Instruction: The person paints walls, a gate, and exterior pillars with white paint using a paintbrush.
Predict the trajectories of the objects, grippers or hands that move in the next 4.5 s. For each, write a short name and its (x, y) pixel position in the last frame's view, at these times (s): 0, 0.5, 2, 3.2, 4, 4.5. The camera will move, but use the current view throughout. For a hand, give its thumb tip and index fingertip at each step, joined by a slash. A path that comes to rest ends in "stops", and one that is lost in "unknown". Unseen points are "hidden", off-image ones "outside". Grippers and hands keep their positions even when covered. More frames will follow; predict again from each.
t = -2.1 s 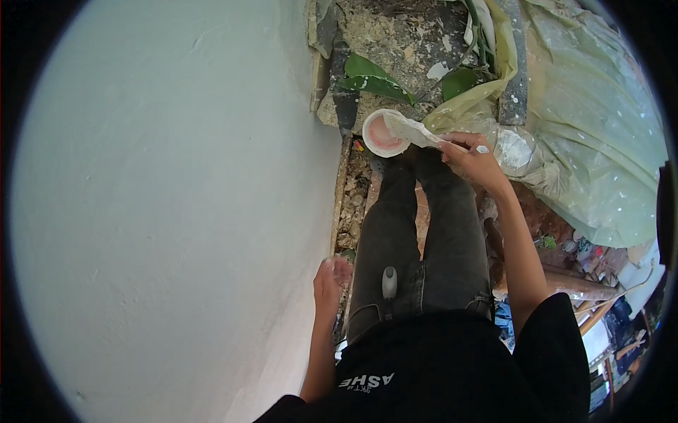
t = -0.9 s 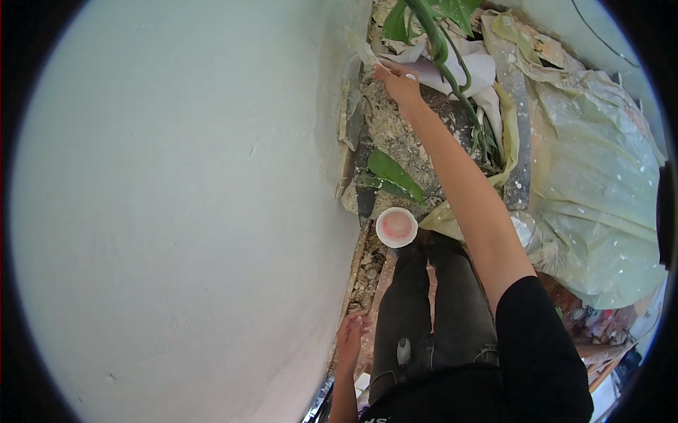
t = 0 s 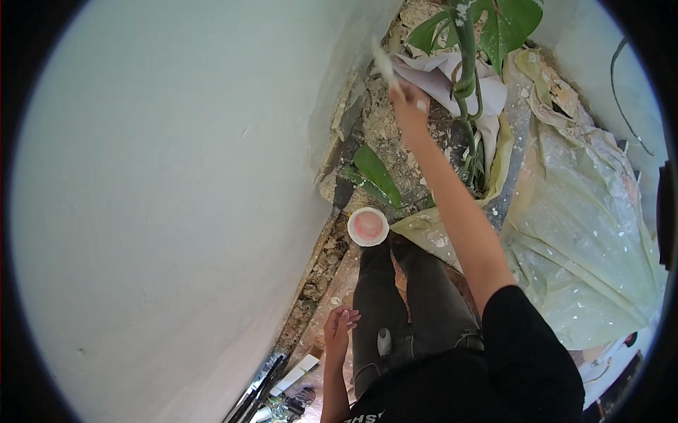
white paint-covered paintbrush: (387, 70) (367, 103) (373, 72) (325, 173) (342, 159) (339, 158)
left hand: (345, 312)/(351, 308) (345, 314)/(351, 310) (340, 314)/(346, 309) (338, 315)/(345, 311) (333, 325)/(338, 320) (333, 325)/(339, 320)
right hand: (390, 90)/(390, 84) (374, 123)/(376, 119) (385, 84)/(384, 79) (336, 174)/(338, 173) (349, 165)/(351, 167) (348, 163)/(350, 168)

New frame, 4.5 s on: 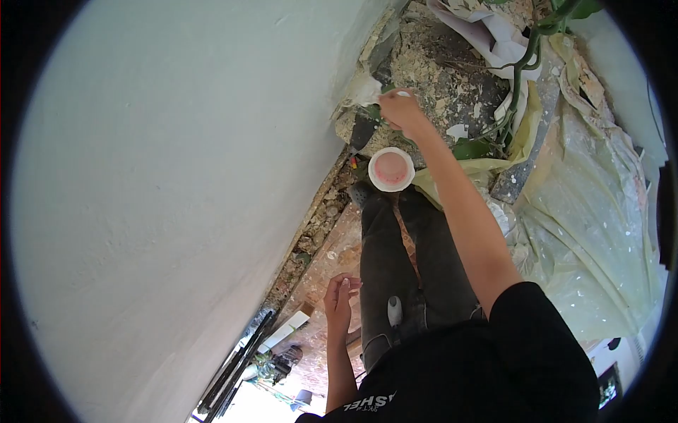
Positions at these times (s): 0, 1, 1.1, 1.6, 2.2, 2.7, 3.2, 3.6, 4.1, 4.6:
white paint-covered paintbrush: (368, 91) (433, 9) (414, 7) (397, 28) (379, 69) (381, 67) (390, 20) (427, 75) (416, 135) (345, 94)
left hand: (345, 281)/(351, 275) (350, 281)/(353, 273) (352, 280)/(355, 273) (348, 271)/(351, 264) (361, 258)/(366, 251) (368, 258)/(372, 252) (368, 265)/(369, 256) (365, 267)/(363, 255) (343, 286)/(345, 277) (304, 303)/(308, 296)
right hand: (377, 97)/(379, 103) (427, 18)/(443, 12) (410, 17)/(421, 12) (413, 48)/(412, 36) (403, 83)/(403, 71) (406, 75)/(407, 65) (396, 43)/(400, 35) (449, 121)/(434, 117) (424, 170)/(414, 188) (343, 105)/(332, 122)

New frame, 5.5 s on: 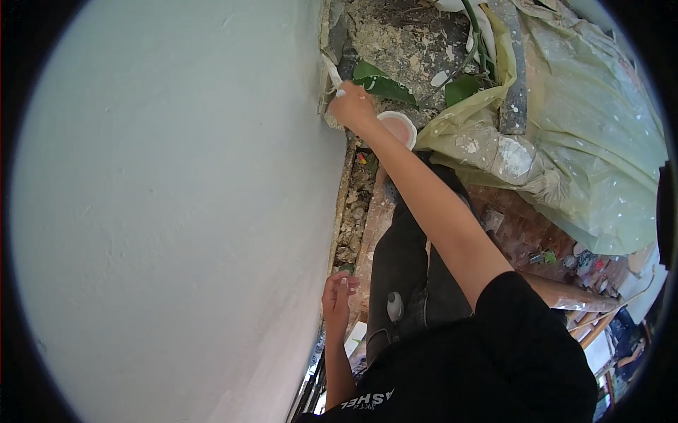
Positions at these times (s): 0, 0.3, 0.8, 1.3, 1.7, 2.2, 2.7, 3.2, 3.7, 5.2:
white paint-covered paintbrush: (334, 76) (319, 86) (340, 104) (333, 91) (351, 86) (516, 186) (619, 150) (629, 161) (651, 145) (644, 172)
left hand: (344, 281)/(348, 275) (345, 279)/(350, 273) (352, 269)/(357, 263) unknown
right hand: (335, 97)/(339, 90) (325, 108)/(324, 100) (343, 122)/(347, 117) (339, 113)/(339, 111) (368, 120)/(361, 116) (525, 218)/(511, 219) (617, 194)/(607, 199) (624, 199)/(620, 205) (647, 172)/(642, 176) (646, 193)/(637, 185)

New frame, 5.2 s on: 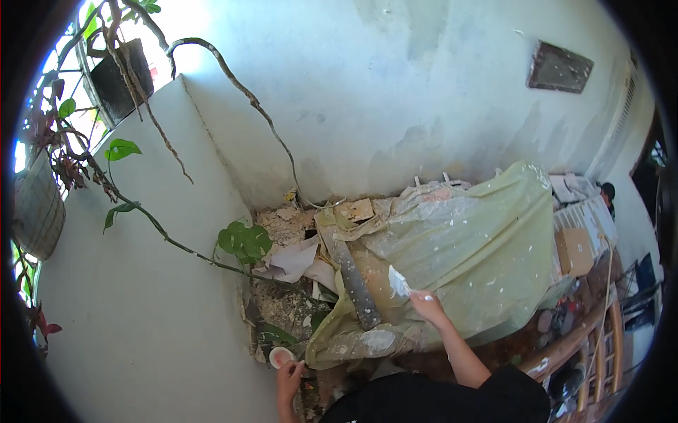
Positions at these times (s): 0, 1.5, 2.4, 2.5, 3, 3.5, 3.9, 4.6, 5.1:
white paint-covered paintbrush: (402, 284) (366, 69) (379, 90) (380, 67) (372, 63) (374, 99) (373, 69) (374, 65) (373, 99)
left hand: (302, 364)/(303, 369) (325, 360)/(322, 365) (317, 363)/(317, 367) (316, 366)/(316, 370) (317, 363)/(315, 365) (317, 365)/(317, 364) (310, 372)/(313, 371) unknown
right hand: (410, 292)/(409, 293) (377, 72)/(377, 75) (382, 93)/(381, 98) (386, 78)/(388, 79) (377, 82)/(381, 67) (380, 109)/(381, 102) (382, 75)/(379, 80) (376, 75)/(374, 81) (382, 108)/(378, 109)

